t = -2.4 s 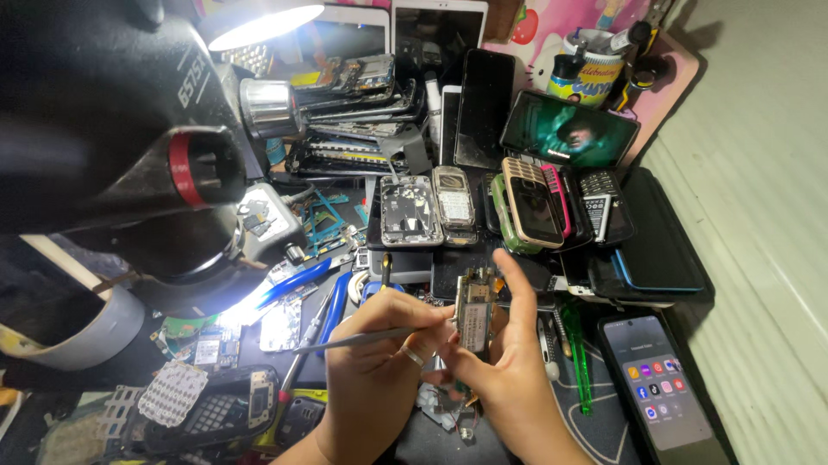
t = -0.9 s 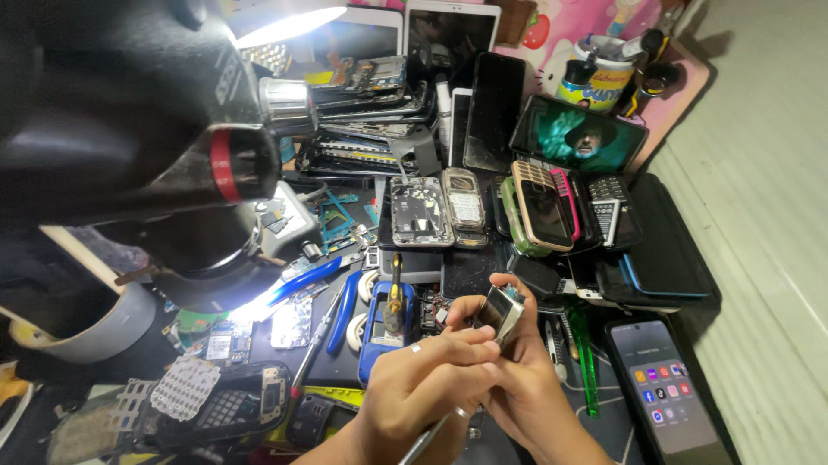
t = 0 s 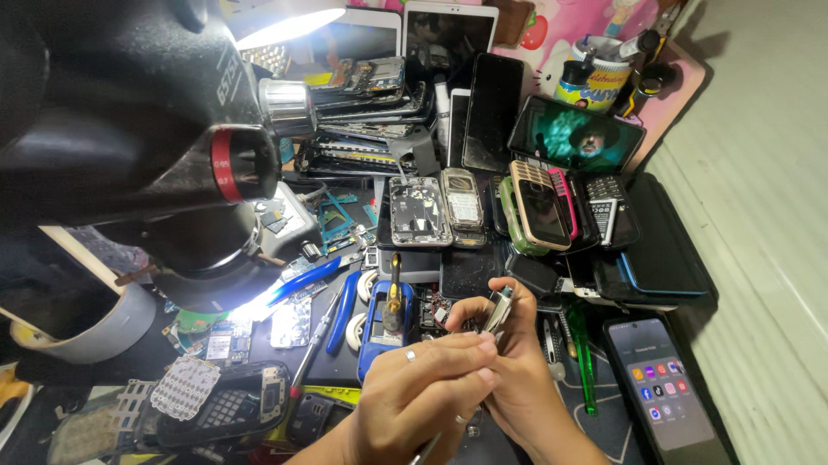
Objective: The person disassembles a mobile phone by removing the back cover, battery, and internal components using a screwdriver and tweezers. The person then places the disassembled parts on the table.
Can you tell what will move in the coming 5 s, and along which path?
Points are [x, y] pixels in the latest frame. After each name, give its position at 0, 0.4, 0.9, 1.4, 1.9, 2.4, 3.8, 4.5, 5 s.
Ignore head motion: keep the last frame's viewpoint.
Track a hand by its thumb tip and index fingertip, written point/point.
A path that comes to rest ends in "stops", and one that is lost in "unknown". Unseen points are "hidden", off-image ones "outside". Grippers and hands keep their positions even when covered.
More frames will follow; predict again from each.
thin metal hand tool: [427, 448] [416, 431] [408, 429] [386, 422] [369, 391] [373, 350] [394, 310] [397, 348] [411, 421]
left hand: [475, 381]/[480, 370] [479, 373]/[475, 364] [478, 366]/[471, 356] [475, 361]/[464, 349] [470, 360]/[456, 357] [459, 343]/[442, 334] [446, 318]/[436, 318] [471, 342]/[454, 342] [478, 353]/[468, 345]
right hand: [468, 343]/[491, 283] [466, 342]/[493, 284] [458, 356]/[490, 290] [454, 357]/[498, 291] [456, 361]/[505, 296] [453, 348]/[486, 283] [448, 357]/[484, 289] [463, 345]/[499, 284] [455, 356]/[496, 288]

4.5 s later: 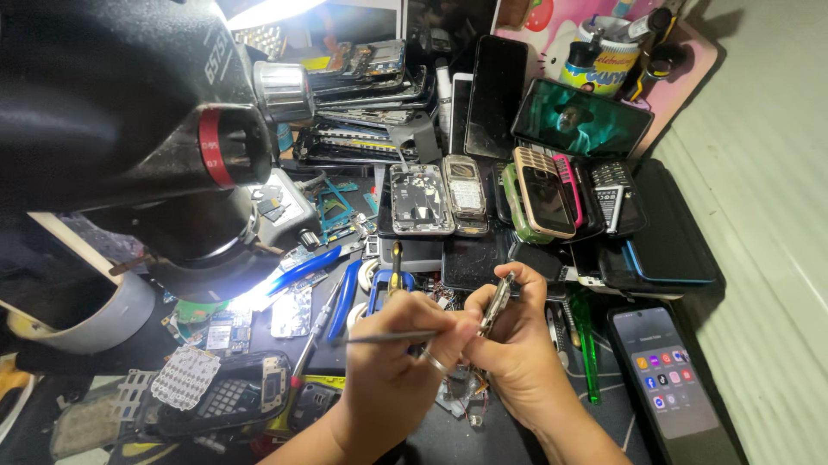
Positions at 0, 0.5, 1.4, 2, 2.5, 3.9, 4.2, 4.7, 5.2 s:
phone circuit board: [493, 316] [498, 313] [504, 311] [507, 309] [488, 330] [512, 354] [542, 353] [519, 353] [535, 298]
thin metal hand tool: [395, 337] [410, 411] [425, 411] [431, 386] [394, 337] [377, 338] [376, 309] [379, 295] [351, 276]
white-backed LCD screen with orange ribbon: [493, 304] [487, 305] [492, 306] [490, 302] [468, 301] [473, 302] [481, 308] [453, 329] [483, 311]
thin metal backing plate: hidden hidden hidden hidden hidden [506, 345] [537, 343] [510, 347] [538, 287]
left hand: [471, 331]/[453, 331] [478, 342]/[467, 334] [476, 348]/[475, 336] [472, 333]/[469, 322] [458, 311]/[446, 318] [451, 314]/[436, 316] [448, 309]/[427, 310] [440, 309]/[413, 314] [372, 255]/[399, 284]
right hand: [463, 334]/[500, 271] [455, 345]/[497, 275] [458, 352]/[505, 276] [456, 348]/[505, 280] [436, 352]/[493, 293] [443, 335]/[486, 283] [467, 343]/[505, 281] [450, 363]/[482, 285] [506, 339]/[489, 287]

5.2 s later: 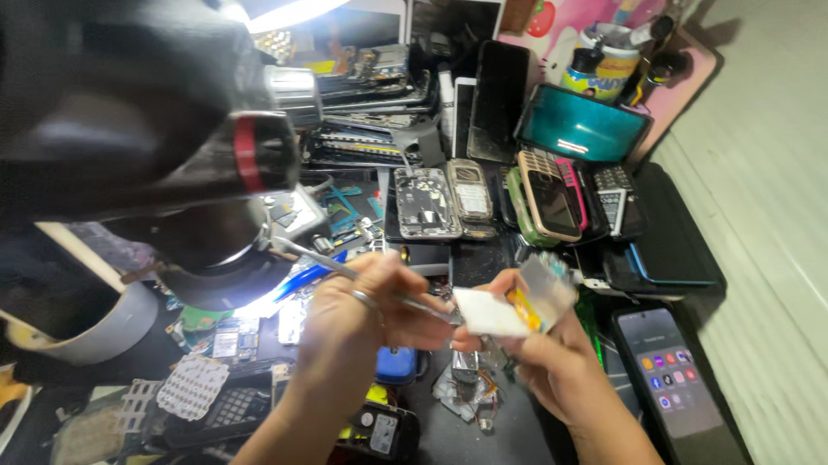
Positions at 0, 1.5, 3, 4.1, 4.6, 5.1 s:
phone circuit board: [543, 300] [493, 328] [535, 313] [532, 314] stops
thin metal hand tool: [362, 279] [507, 427] [392, 364] outside [457, 414] [449, 404]
white-backed LCD screen with orange ribbon: [492, 313] [503, 354] [438, 312] [204, 369] [211, 373] [211, 373]
thin metal backing plate: [546, 289] [486, 308] [537, 274] [536, 275] [527, 272] [521, 278]
left hand: [383, 258]/[410, 286] [483, 379]/[494, 348] [415, 352]/[426, 330] [186, 424]/[181, 395] [506, 410]/[459, 352] [474, 305]/[484, 283]
right hand: [516, 340]/[496, 290] [528, 299]/[476, 325] [584, 261]/[502, 255] [585, 263]/[499, 256] [579, 254]/[486, 254] [562, 264]/[483, 279]

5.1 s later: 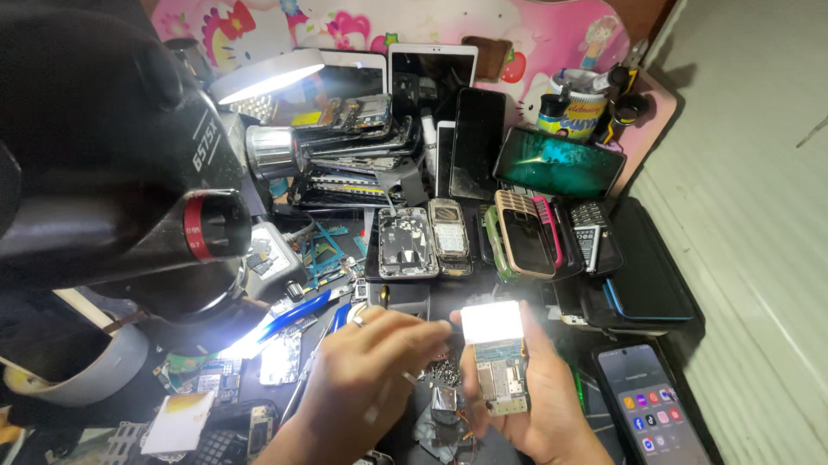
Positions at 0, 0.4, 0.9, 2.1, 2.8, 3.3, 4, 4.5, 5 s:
phone circuit board: [498, 360] [493, 379] [482, 392] [478, 368] [466, 370] [467, 370] [490, 360] [477, 339] [469, 342]
thin metal hand tool: [401, 456] [399, 448] [401, 444] hidden [190, 461] outside [433, 376] [420, 339] [405, 322]
thin metal backing plate: [492, 322] [475, 342] [463, 347] [370, 383] hidden hidden [144, 410] stops
left hand: [433, 353]/[441, 332] [434, 389]/[459, 353] [447, 379]/[442, 372] [373, 430]/[366, 410] [179, 415]/[151, 439] [172, 410]/[144, 400] [427, 347]/[446, 330] [430, 345]/[425, 339] [436, 338]/[436, 343]
right hand: [530, 307]/[455, 322] [514, 318]/[459, 338] [494, 338]/[445, 338] [470, 357]/[443, 344] [458, 352]/[430, 340] [461, 352]/[431, 345] [514, 325]/[461, 338] [472, 347]/[477, 309] [463, 358]/[468, 318]

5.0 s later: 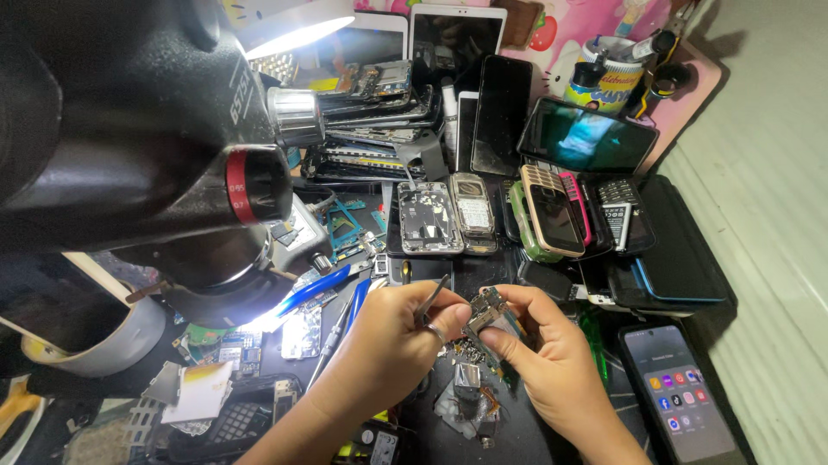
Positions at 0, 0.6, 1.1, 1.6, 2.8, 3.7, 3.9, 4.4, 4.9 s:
phone circuit board: [493, 320] [491, 329] [504, 356] [501, 335] [509, 323] [499, 332] [500, 333] [498, 329] [498, 326]
thin metal hand tool: [431, 298] [423, 294] [436, 310] [412, 298] [401, 298] outside hidden hidden hidden
small phone component with ribbon: hidden hidden [464, 355] [454, 325] [436, 289] [48, 438] [32, 450] [61, 430] [70, 419]
left hand: [463, 316]/[463, 321] [460, 317]/[459, 330] [464, 330]/[461, 339] [450, 315]/[441, 309] [423, 297]/[430, 283] [30, 457]/[27, 430] [8, 459]/[2, 436] [46, 436]/[42, 430] [50, 443]/[45, 435]
right hand: [486, 336]/[491, 295] [484, 342]/[488, 321] [484, 374]/[483, 353] [490, 350]/[493, 322] [499, 333]/[504, 309] [488, 349]/[491, 321] [487, 346]/[490, 322] [484, 340]/[488, 319] [486, 338]/[487, 318]

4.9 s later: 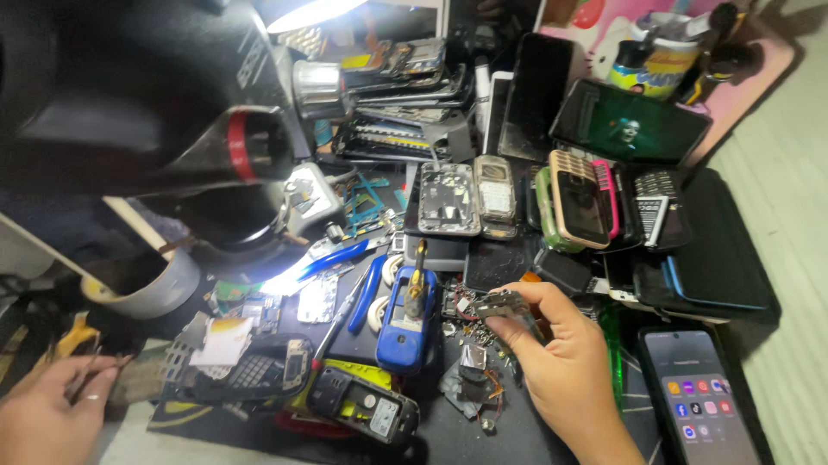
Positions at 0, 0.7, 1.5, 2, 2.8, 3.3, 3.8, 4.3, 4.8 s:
phone circuit board: [505, 310] [509, 311] [504, 314] [499, 319] [496, 338] [490, 348] [506, 348] [508, 321] [504, 327]
thin metal hand tool: hidden [70, 387] [262, 332] [446, 279] [418, 285] [418, 294] [390, 296] [355, 297] [197, 342]
small amber strip: hidden hidden hidden hidden hidden hidden [476, 316] [440, 303] [142, 368]
left hand: [108, 378]/[104, 371] [104, 372]/[98, 369] [214, 361]/[213, 339] [471, 290]/[463, 286] [471, 339]/[470, 336] [462, 340]/[463, 346] [460, 298]/[466, 306] [434, 309]/[432, 305] [123, 371]/[116, 364]
right hand: [491, 320]/[495, 301] [493, 320]/[499, 300] [492, 323]/[495, 301] [490, 329]/[488, 303] [483, 357]/[487, 329] [482, 366]/[482, 341] [491, 363]/[490, 346] [498, 337]/[509, 311] [490, 339]/[498, 318]

